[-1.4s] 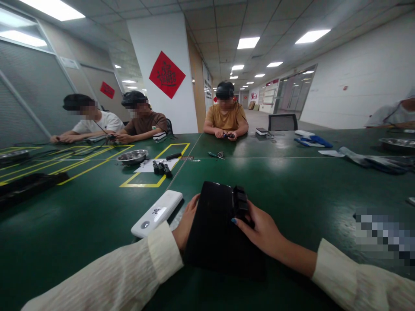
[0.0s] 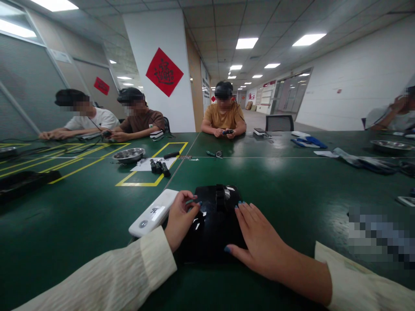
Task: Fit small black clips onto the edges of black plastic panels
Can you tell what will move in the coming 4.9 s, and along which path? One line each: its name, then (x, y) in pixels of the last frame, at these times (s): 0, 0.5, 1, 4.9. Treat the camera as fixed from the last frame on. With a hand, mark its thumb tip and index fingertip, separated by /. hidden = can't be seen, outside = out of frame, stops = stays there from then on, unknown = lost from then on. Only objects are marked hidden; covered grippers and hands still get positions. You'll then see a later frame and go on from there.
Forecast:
black plastic panel: (214, 225) (214, 225) (225, 213) (351, 188)
small black clip: (222, 198) (222, 198) (230, 190) (287, 157)
left hand: (201, 205)/(192, 199) (204, 204)/(195, 206) (203, 203)/(192, 206) (206, 211)/(198, 204)
right hand: (227, 251)/(233, 212) (226, 279)/(218, 227) (220, 259)/(213, 229) (295, 164)/(288, 162)

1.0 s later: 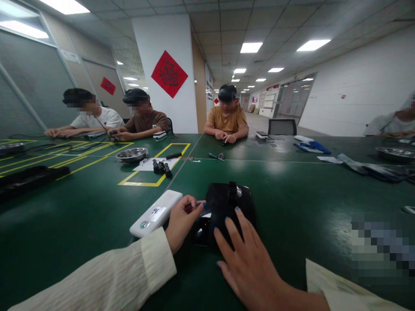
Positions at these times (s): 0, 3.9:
black plastic panel: (227, 216) (357, 195)
small black clip: (233, 194) (291, 162)
left hand: (205, 206)/(194, 208) (208, 214)/(200, 206)
right hand: (221, 264)/(214, 232) (298, 169)/(292, 167)

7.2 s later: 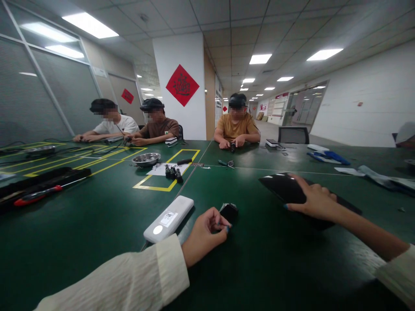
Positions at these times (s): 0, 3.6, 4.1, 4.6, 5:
black plastic panel: (305, 200) (251, 235) stops
small metal hex key: (220, 225) (226, 241) (226, 239) (225, 236) hidden
left hand: (229, 230)/(219, 225) (233, 247)/(222, 241) (234, 243)/(222, 241) (232, 237)/(222, 238) (216, 216)/(210, 219)

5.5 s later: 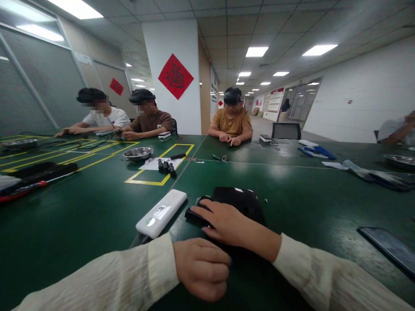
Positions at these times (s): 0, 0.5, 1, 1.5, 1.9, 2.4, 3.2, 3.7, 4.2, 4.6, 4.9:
small black clip: (197, 212) (197, 216) (253, 186) (248, 194) (246, 193) (242, 198) stops
left hand: (224, 291)/(221, 290) (227, 276)/(223, 280) (224, 268)/(221, 271) (224, 267)/(221, 271) (224, 274)/(222, 276) (223, 272)/(224, 277) (226, 284)/(227, 265) (219, 289)/(217, 274) (224, 270)/(218, 269) (221, 253)/(217, 254) (219, 246)/(221, 247)
right hand: (205, 230)/(193, 211) (197, 227)/(186, 213) (250, 180)/(253, 173) (242, 192)/(242, 185) (239, 195)/(241, 189) (259, 178)/(260, 183) (261, 189)/(263, 196) (218, 290)/(232, 277) (218, 263)/(229, 263) (219, 252)/(223, 252) (225, 248)/(221, 245)

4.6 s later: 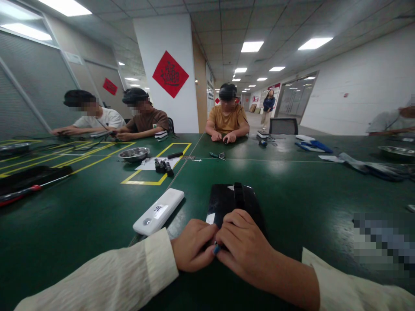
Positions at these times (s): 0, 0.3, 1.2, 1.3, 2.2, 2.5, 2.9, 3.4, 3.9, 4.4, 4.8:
black plastic panel: (235, 206) (235, 206) (236, 219) (235, 216) (243, 211) (240, 212) (230, 211) (231, 212) (231, 212) (243, 212) (244, 212)
small black clip: (239, 194) (239, 194) (247, 192) (249, 191) (264, 205) (259, 205) (249, 207) (248, 208) (248, 208) (262, 205) hidden
left hand: (217, 249)/(213, 250) (215, 242)/(218, 243) (202, 218)/(207, 235) (190, 218)/(200, 234) (226, 200)/(224, 215) (228, 202)/(228, 216) (227, 199)/(228, 214) (228, 204)/(230, 219) (227, 201)/(226, 209) (225, 205)/(224, 211) (227, 206)/(226, 211)
right hand: (216, 248)/(220, 248) (221, 244)/(217, 241) (244, 193)/(238, 185) (250, 191)/(242, 183) (261, 207)/(260, 198) (260, 207)/(258, 197) (259, 207)/(256, 196) (258, 208)/(256, 197) (257, 209)/(256, 196) (258, 205)/(257, 196) (261, 202)/(258, 196)

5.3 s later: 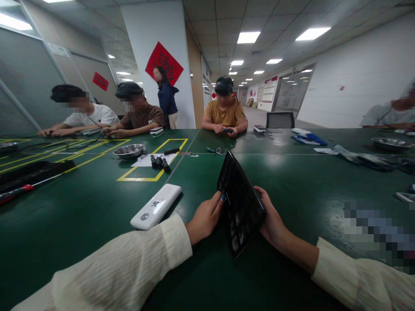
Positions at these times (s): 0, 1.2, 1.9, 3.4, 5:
black plastic panel: (240, 204) (240, 204) (238, 204) (227, 204) (228, 204)
small black clip: hidden hidden (256, 196) (245, 200) (247, 200)
right hand: (255, 194)/(254, 189) (255, 195)/(253, 189) (254, 196)/(253, 190) (252, 202)/(252, 188) (251, 202)/(249, 189)

